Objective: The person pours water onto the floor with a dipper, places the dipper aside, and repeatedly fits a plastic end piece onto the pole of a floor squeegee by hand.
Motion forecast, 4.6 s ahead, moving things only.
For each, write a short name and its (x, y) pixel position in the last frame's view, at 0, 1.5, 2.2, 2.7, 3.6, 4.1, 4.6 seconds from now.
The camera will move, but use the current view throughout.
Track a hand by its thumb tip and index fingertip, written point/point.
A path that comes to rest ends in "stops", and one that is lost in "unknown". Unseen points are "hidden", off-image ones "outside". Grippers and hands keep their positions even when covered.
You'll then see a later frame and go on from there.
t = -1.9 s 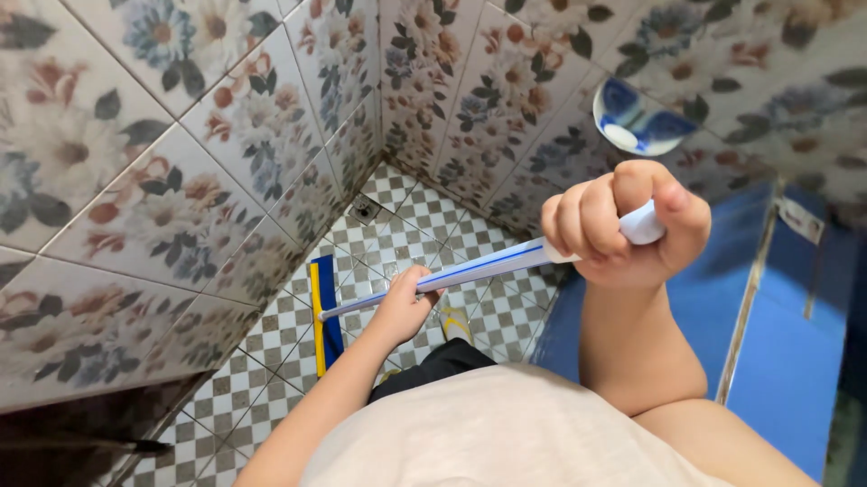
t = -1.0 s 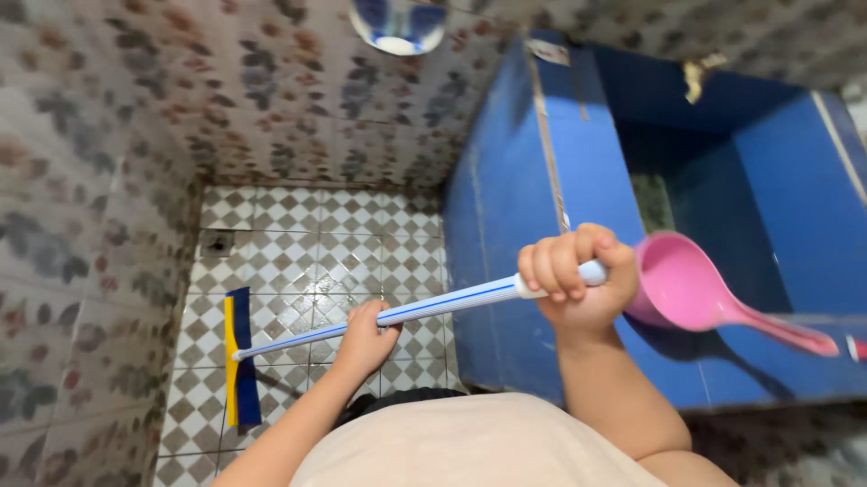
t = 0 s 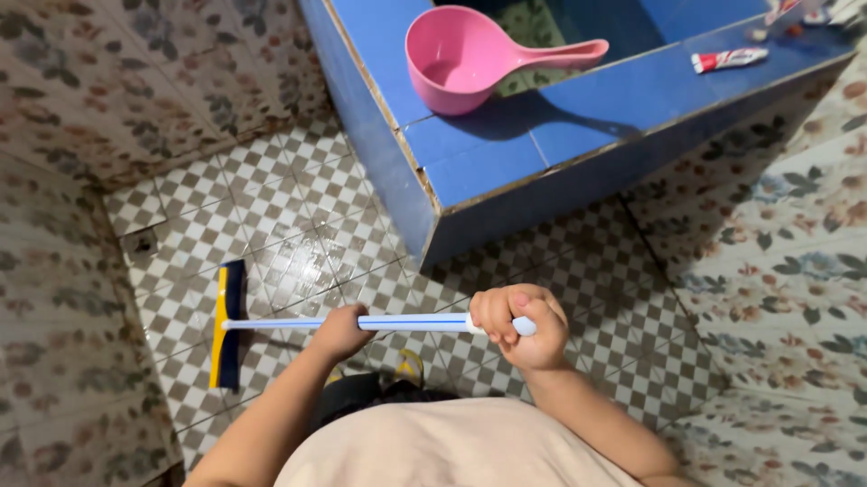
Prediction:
long-handled floor squeegee with yellow and blue head: (379, 322) (228, 415) (271, 445) (437, 439) (317, 473) (296, 485) (370, 474)
left hand: (374, 329)/(365, 322) (265, 387)/(251, 371) (381, 402)/(364, 404) (532, 450)/(524, 431) (411, 437)/(404, 425) (397, 436)/(379, 436) (449, 445)/(436, 435)
right hand: (522, 300)/(518, 338) (336, 438)/(347, 457) outside outside outside outside outside

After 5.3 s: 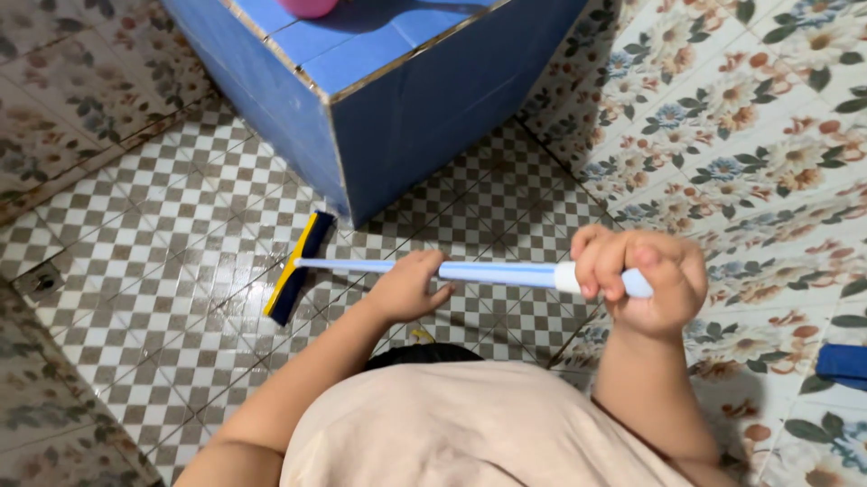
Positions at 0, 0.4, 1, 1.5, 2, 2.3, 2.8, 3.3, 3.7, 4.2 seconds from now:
long-handled floor squeegee with yellow and blue head: (450, 271) (374, 280) (276, 320) (303, 317) (393, 300) (415, 300) (380, 292) (308, 289) (248, 305) (265, 314)
left hand: (451, 289)/(447, 267) (386, 297)/(377, 280) (296, 325)/(287, 318) (327, 327)/(318, 315) (400, 313)/(395, 296) (421, 313)/(414, 299) (391, 304)/(389, 292) (335, 301)/(327, 278) (278, 311)/(274, 296) (292, 324)/(287, 305)
right hand: (650, 255)/(623, 298) (520, 222)/(511, 268) (350, 259)/(364, 298) (416, 252)/(413, 292) (571, 264)/(549, 297) (598, 279)/(567, 303) (538, 298)/(548, 284) (424, 269)/(426, 254) (343, 239)/(344, 230) (357, 202)/(353, 198)

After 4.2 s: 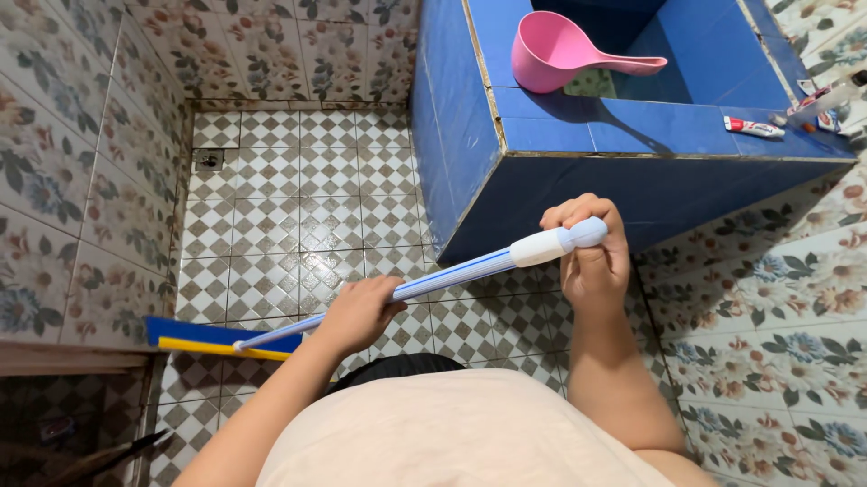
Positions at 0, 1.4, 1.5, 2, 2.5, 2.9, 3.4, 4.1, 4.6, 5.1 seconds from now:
long-handled floor squeegee with yellow and blue head: (412, 288) (450, 289) (437, 288) (430, 278) (520, 294) (586, 314) (525, 301) (422, 304) (528, 296) (519, 291)
left hand: (403, 306)/(404, 287) (432, 297)/(440, 284) (417, 295)/(425, 283) (405, 287)/(412, 275) (496, 305)/(498, 286) (565, 325)/(562, 304) (496, 311)/(497, 294) (397, 316)/(395, 299) (501, 309)/(500, 293) (499, 307)/(495, 291)
right hand: (577, 231)/(573, 226) (627, 292)/(621, 290) (600, 293)/(593, 289) (578, 284)/(568, 286) (746, 321)/(747, 330) outside (739, 325)/(739, 326) (571, 310)/(561, 310) (736, 326)/(736, 333) (729, 299)/(724, 303)

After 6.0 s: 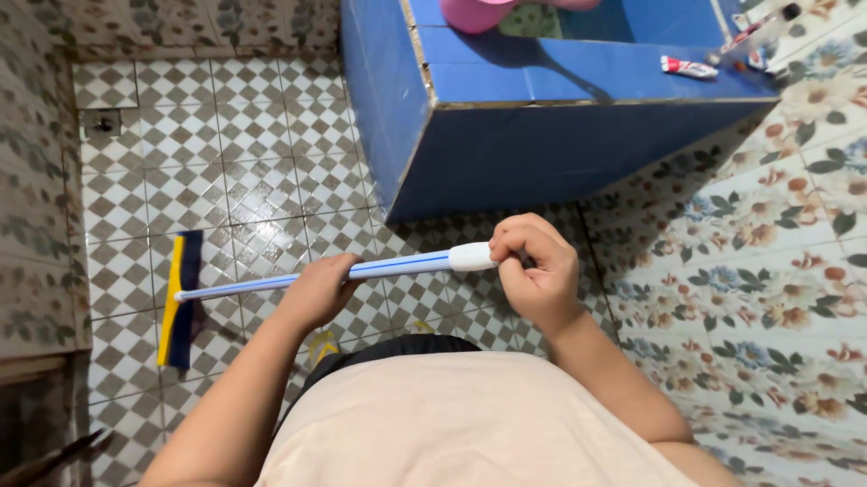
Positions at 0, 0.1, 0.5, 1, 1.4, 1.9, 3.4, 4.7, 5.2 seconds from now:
long-handled floor squeegee with yellow and blue head: (366, 269) (394, 268) (531, 283) (554, 292) (457, 302) (396, 317) (483, 288) (359, 338) (434, 318)
left hand: (364, 281)/(359, 272) (386, 280)/(380, 272) (506, 298)/(499, 283) (521, 301)/(516, 291) (434, 311)/(433, 299) (378, 326)/(373, 316) (460, 291)/(463, 267) (362, 340)/(350, 320) (423, 323)/(413, 299)
right hand: (511, 252)/(500, 253) (545, 249)/(537, 251) (737, 274)/(737, 284) (753, 279)/(755, 291) (599, 267)/(600, 272) (518, 294)/(523, 301) (608, 343)/(618, 349) (502, 310)/(497, 310) (612, 284)/(612, 272)

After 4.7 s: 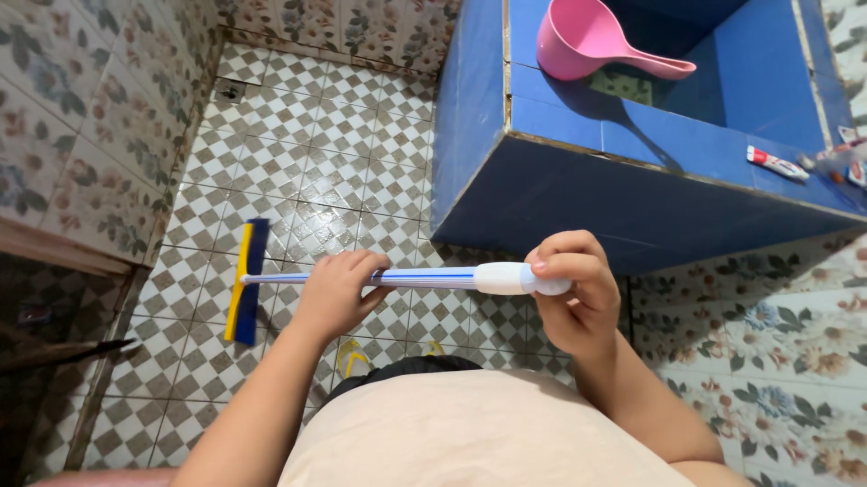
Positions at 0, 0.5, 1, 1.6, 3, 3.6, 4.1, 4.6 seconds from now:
long-handled floor squeegee with yellow and blue head: (396, 277) (467, 279) (474, 273) (597, 290) (549, 317) (427, 333) (437, 331) (570, 334)
left hand: (389, 290)/(384, 268) (448, 291)/(446, 266) (442, 282)/(445, 261) (546, 295)/(549, 278) (501, 313)/(504, 298) (399, 330)/(400, 311) (408, 326)/(408, 309) (522, 323)/(531, 307)
right hand: (539, 279)/(540, 271) (648, 284)/(652, 270) (637, 283)/(637, 267) (794, 331)/(808, 309) (726, 362)/(742, 379) (561, 351)/(575, 372) (587, 339)/(597, 362) (788, 400)/(810, 421)

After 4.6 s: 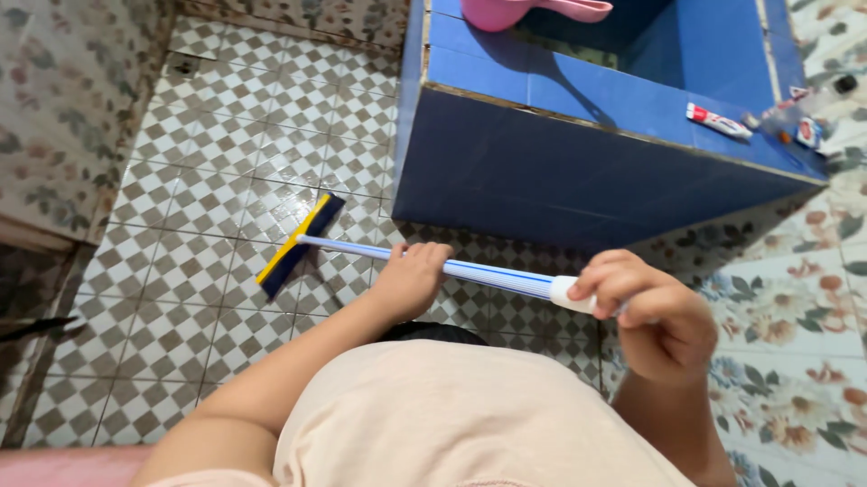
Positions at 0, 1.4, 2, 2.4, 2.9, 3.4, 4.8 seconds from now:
long-handled floor squeegee with yellow and blue head: (458, 269) (507, 246) (388, 291) (339, 298) (389, 288) (467, 280) (290, 236)
left hand: (437, 272)/(446, 257) (478, 250)/(475, 232) (366, 288)/(360, 275) (329, 301)/(327, 280) (378, 294)/(379, 274) (442, 288)/(452, 260) (304, 247)/(302, 229)
right hand: (619, 304)/(626, 317) (718, 270)/(720, 278) (545, 262)/(562, 281) (457, 262)/(469, 282) (526, 290)/(532, 308) (585, 342)/(586, 357) (356, 256)/(360, 262)

